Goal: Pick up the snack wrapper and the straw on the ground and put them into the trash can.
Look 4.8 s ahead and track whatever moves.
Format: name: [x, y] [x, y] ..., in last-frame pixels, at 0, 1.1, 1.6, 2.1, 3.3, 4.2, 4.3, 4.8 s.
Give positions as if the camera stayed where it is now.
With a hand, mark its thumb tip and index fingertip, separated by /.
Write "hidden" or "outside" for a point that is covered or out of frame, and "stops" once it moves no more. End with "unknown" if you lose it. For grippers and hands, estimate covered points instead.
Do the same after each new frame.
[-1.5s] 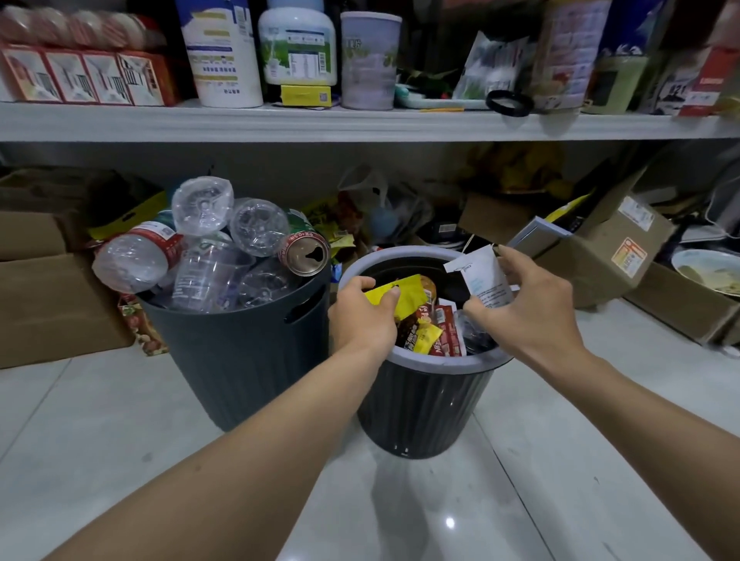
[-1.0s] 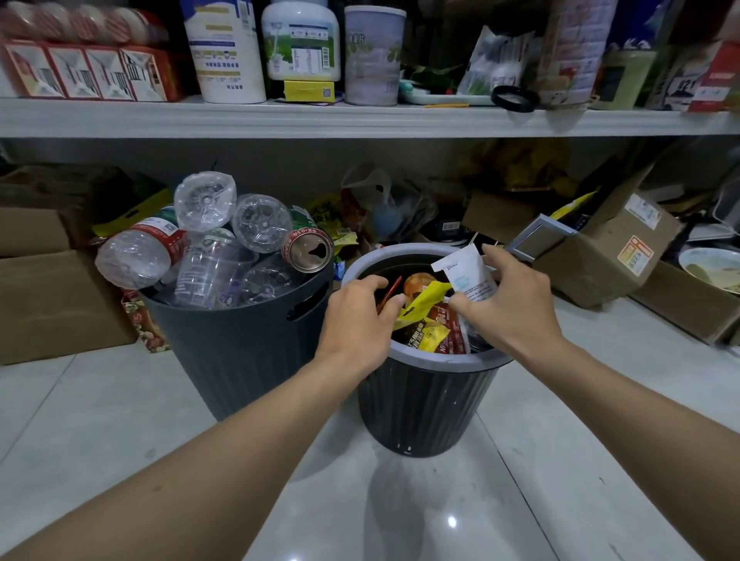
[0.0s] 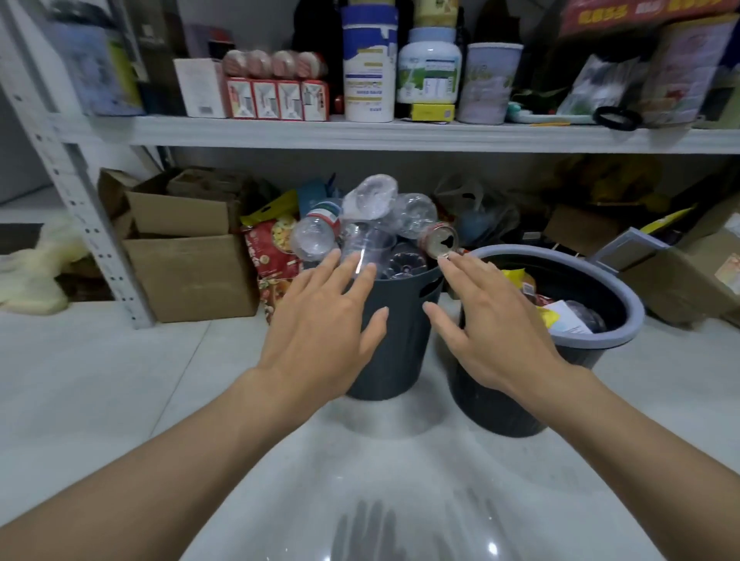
left hand: [385, 307]/[365, 268] outside/[26, 505] outside outside outside outside outside outside
right hand: [427, 301]/[440, 250] [38, 539]/[78, 452] outside outside outside outside outside outside

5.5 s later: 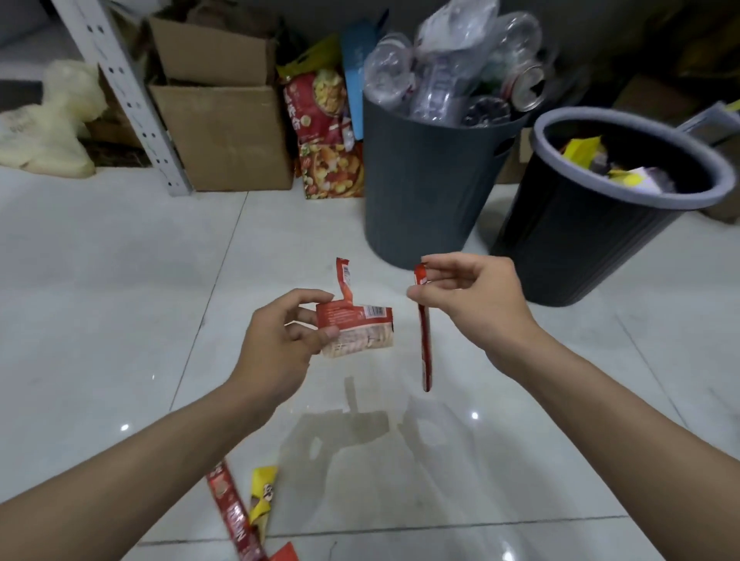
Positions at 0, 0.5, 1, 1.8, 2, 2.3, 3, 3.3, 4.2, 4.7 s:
red Nescafe stick wrapper: [424, 327] [618, 218] [725, 157] [708, 119] [712, 109] [680, 140] hidden hidden hidden hidden
torn red and white snack pouch: [355, 327] [523, 205] [628, 129] [579, 165] stops
left hand: [335, 331]/[337, 301] [510, 203]/[519, 169] [620, 130]/[639, 96] [608, 131]/[599, 107] [618, 121]/[606, 100] [639, 140]/[627, 106] [584, 149]/[552, 125] [495, 148]/[466, 116] [190, 339]/[188, 302] [159, 445]/[162, 391]
right hand: [407, 290]/[420, 262] [585, 183]/[594, 160] [697, 115]/[706, 105] [694, 84]/[710, 73] [708, 66]/[727, 58] [664, 99]/[691, 88] [619, 131]/[625, 95] [528, 145]/[535, 96] [212, 325]/[228, 276] [199, 450]/[217, 395]

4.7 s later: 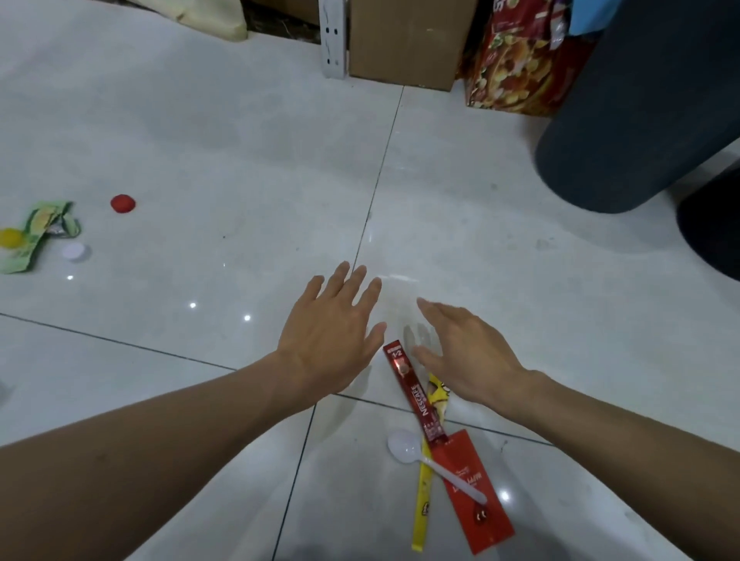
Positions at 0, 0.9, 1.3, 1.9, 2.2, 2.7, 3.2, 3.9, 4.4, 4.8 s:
red Nescafe stick wrapper: [415, 393] [436, 360] [484, 328] [516, 339] [519, 332] [550, 307] [706, 226] outside outside outside
long yellow wrapper: [428, 463] [428, 463] [428, 463] [431, 482] [439, 474] [480, 403] [703, 270] outside outside outside
left hand: [385, 319]/[377, 270] [381, 356]/[383, 304] [430, 373]/[436, 319] [436, 394]/[459, 372] [434, 376]/[443, 374] [467, 320]/[472, 324] [627, 174]/[637, 174] outside outside outside
right hand: [411, 333]/[419, 288] [424, 348]/[422, 346] [469, 311]/[480, 305] [505, 324]/[516, 320] [511, 317]/[522, 314] [552, 292]/[556, 285] outside outside outside outside

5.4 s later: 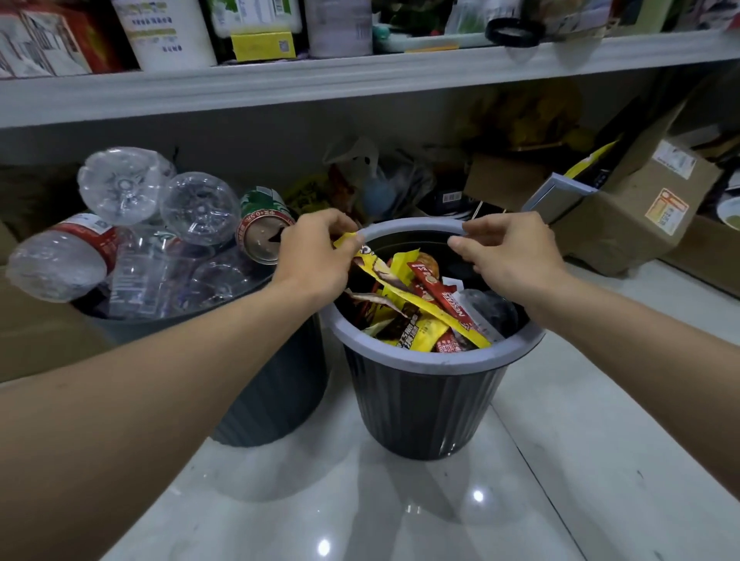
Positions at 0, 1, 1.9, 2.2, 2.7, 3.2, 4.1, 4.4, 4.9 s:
long yellow wrapper: [414, 297] [438, 298] stops
left hand: [361, 226]/[359, 222] outside outside outside outside outside outside outside outside
right hand: [450, 235]/[462, 220] outside outside outside outside outside outside outside outside

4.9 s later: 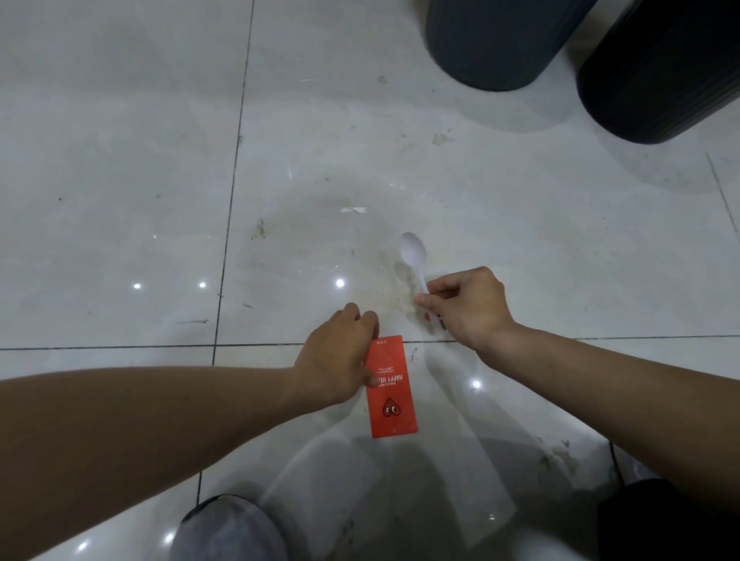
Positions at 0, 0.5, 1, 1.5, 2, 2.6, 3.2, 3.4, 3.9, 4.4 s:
white plastic spoon: [421, 279] [418, 274] [423, 267] [499, 174] outside outside outside outside outside hidden
red Happy Heart tag: [390, 386] [390, 388] [380, 345] [424, 245] [641, 90] outside outside outside outside outside
left hand: [387, 377]/[377, 330] [385, 379]/[370, 334] [375, 331]/[379, 301] [410, 230]/[416, 191] [623, 64]/[634, 8] outside outside outside outside outside
right hand: [417, 296]/[423, 291] [412, 290]/[418, 282] [418, 280]/[419, 276] [489, 190]/[497, 166] [723, 43]/[737, 15] outside outside outside outside outside

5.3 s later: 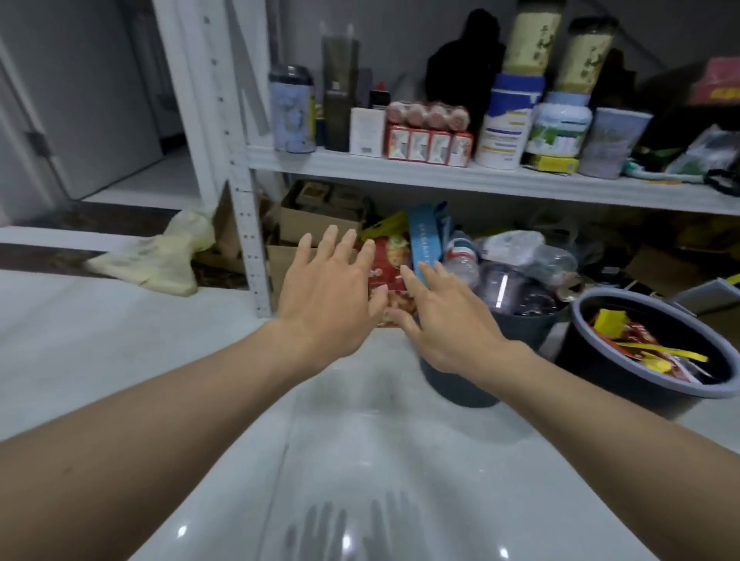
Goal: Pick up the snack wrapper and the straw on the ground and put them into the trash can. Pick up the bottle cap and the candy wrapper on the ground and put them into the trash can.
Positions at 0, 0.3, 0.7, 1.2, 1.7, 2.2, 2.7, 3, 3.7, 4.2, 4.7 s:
red bottle cap: hidden hidden hidden hidden [39, 480] [39, 480] [39, 480] [34, 485] [82, 439] [224, 371] [420, 342]
white bottle cap: hidden hidden hidden hidden outside hidden hidden hidden outside [150, 405] [381, 348]
left hand: [389, 278]/[372, 230] [231, 262]/[218, 217] [186, 320]/[164, 284] [87, 397]/[59, 360] outside outside outside outside [1, 480]/[13, 455] [173, 403]/[179, 382] [389, 348]/[390, 331]
right hand: [389, 301]/[402, 257] [244, 279]/[265, 236] [193, 326]/[206, 285] [106, 392]/[114, 348] outside outside [9, 490]/[25, 466] [37, 490]/[26, 496] [66, 449]/[63, 437] [211, 380]/[209, 367] [414, 349]/[412, 333]

